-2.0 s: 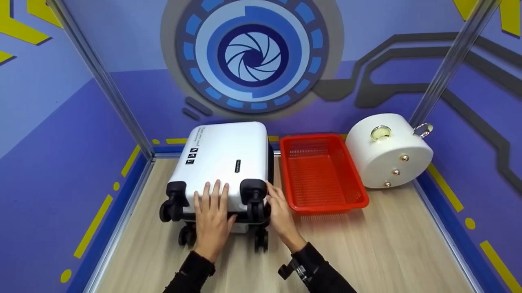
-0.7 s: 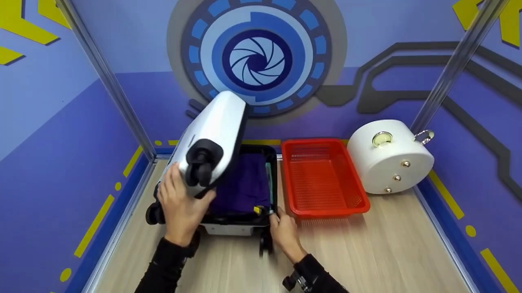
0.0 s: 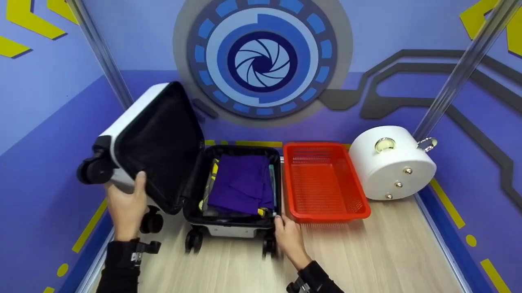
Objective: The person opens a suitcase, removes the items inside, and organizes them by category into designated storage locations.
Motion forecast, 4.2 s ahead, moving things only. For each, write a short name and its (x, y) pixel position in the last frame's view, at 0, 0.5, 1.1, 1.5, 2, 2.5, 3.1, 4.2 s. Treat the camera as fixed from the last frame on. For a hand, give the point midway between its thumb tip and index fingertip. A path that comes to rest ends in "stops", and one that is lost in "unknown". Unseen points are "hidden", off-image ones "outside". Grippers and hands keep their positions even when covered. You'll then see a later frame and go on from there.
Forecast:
white wheeled suitcase: (196, 175) (192, 180) (195, 186) (196, 187) (194, 187) (192, 187) (193, 194) (190, 198)
red plastic basket: (324, 182) (324, 182) (324, 182) (324, 182) (324, 182) (321, 184) (323, 195) (327, 204)
left hand: (129, 171) (112, 200) (126, 221) (138, 218) (237, 225) (253, 228) (253, 239) (241, 208)
right hand: (281, 217) (280, 224) (280, 224) (281, 219) (305, 216) (303, 221) (304, 234) (299, 211)

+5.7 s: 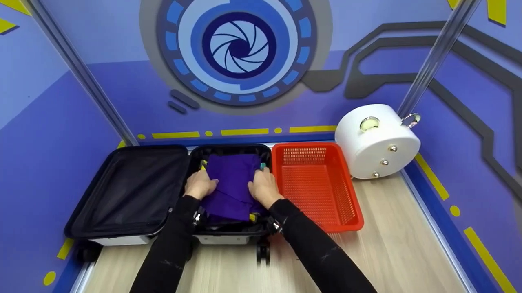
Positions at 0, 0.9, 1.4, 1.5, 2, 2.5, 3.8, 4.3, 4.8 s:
folded purple garment: (232, 186) (230, 183) (229, 183) (229, 183) (231, 179) (245, 173) (307, 168) (309, 188) (310, 189)
left hand: (215, 182) (214, 172) (215, 167) (215, 167) (222, 161) (250, 155) (285, 162) (295, 183) (292, 184)
right hand: (256, 181) (257, 177) (258, 177) (258, 178) (259, 176) (262, 175) (330, 157) (329, 177) (315, 180)

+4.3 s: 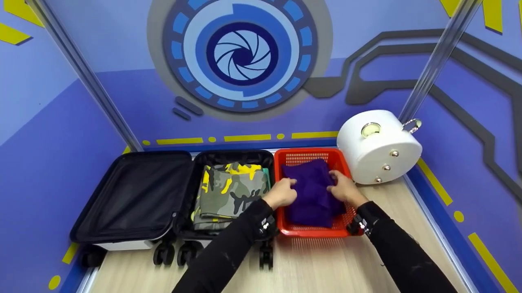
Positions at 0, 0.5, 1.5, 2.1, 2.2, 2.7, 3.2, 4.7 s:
grey and yellow camouflage garment: (231, 193) (231, 193) (232, 194) (232, 195) (232, 195) (232, 194) (233, 192) (302, 180)
left hand: (297, 188) (294, 189) (213, 185) (211, 192) (211, 192) (210, 196) (212, 184) (287, 176)
right hand: (331, 182) (317, 186) (258, 184) (259, 187) (258, 186) (262, 184) (261, 187) (322, 168)

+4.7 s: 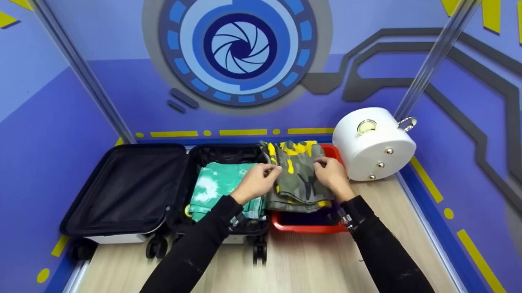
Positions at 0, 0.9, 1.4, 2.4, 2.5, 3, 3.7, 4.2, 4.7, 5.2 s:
grey and yellow camouflage garment: (298, 176) (307, 188) (311, 186) stops
green tie-dye garment: (223, 187) (223, 187) (223, 187) (230, 192) (230, 192) (230, 192) (231, 189) (232, 186) (251, 173) (294, 174)
left hand: (283, 171) (288, 186) (251, 168) (207, 182) (207, 183) (203, 183) (207, 180) (214, 168) (232, 156) (269, 164)
right hand: (318, 164) (322, 174) (272, 176) (253, 181) (254, 181) (255, 181) (251, 186) (251, 181) (275, 161) (309, 160)

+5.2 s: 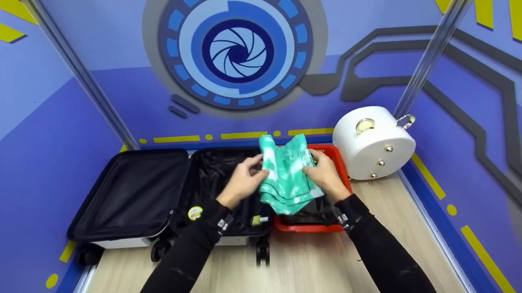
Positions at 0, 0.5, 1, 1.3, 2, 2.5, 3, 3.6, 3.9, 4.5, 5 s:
red plastic basket: (312, 190) (312, 190) (312, 190) (312, 190) (312, 190) (312, 190) (312, 178) (307, 163) stops
green tie-dye garment: (288, 174) (307, 177) (307, 183) (306, 183) (303, 155) stops
left hand: (269, 165) (291, 177) (284, 187) (279, 195) (245, 233) (250, 234) stops
right hand: (309, 161) (327, 165) (338, 172) (327, 174) (301, 232) (301, 231) (300, 219) (299, 200) (298, 196) (297, 193) (343, 138)

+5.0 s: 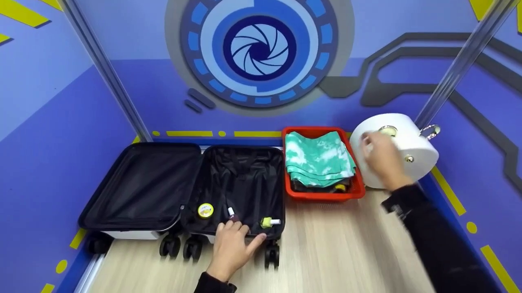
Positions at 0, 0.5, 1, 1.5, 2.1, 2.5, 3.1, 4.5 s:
round white case with gold studs: (394, 151) (390, 151) (390, 152) (394, 161) (401, 174) (408, 185) (407, 209) (375, 234)
right hand: (363, 144) (395, 132) (390, 133) (396, 144) (399, 158) (402, 166) (405, 180) (355, 186)

